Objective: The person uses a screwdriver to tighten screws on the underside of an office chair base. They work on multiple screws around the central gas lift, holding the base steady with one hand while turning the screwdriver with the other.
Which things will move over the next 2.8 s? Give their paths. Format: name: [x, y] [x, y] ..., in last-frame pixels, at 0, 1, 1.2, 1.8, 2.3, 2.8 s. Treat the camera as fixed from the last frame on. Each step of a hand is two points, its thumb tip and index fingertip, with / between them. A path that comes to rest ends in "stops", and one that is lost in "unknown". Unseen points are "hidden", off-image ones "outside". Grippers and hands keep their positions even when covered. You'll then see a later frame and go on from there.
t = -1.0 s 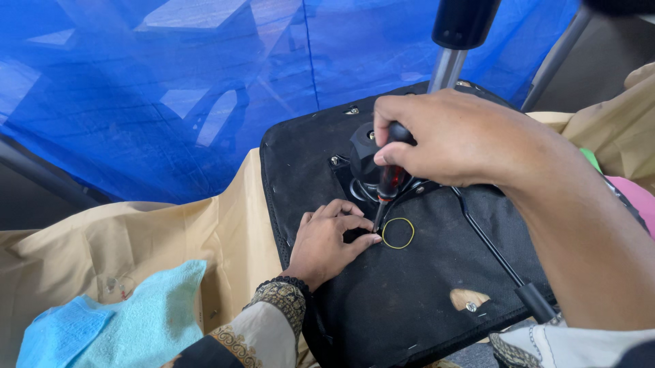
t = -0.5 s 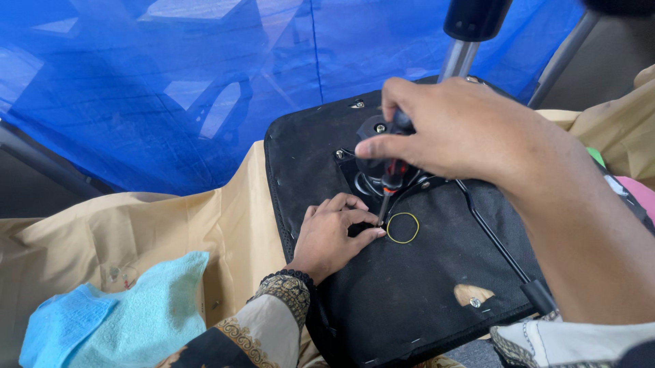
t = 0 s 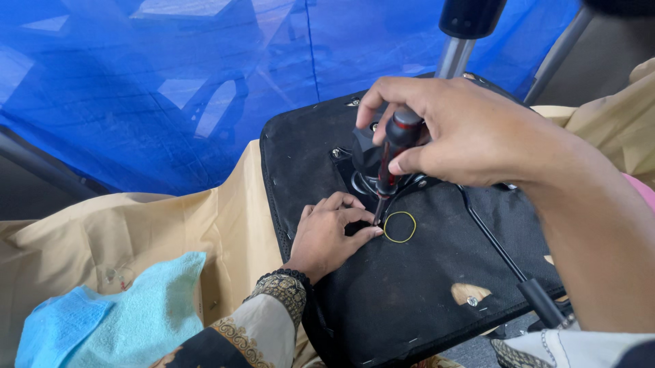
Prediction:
red and black screwdriver: [391, 166] [373, 159] [378, 155] [379, 161] [377, 159] [383, 161]
right hand: [389, 168]/[375, 131] [351, 109]/[355, 90] [377, 102]/[367, 84] [391, 98]/[361, 91] [388, 98]/[366, 84] [386, 102]/[373, 98]

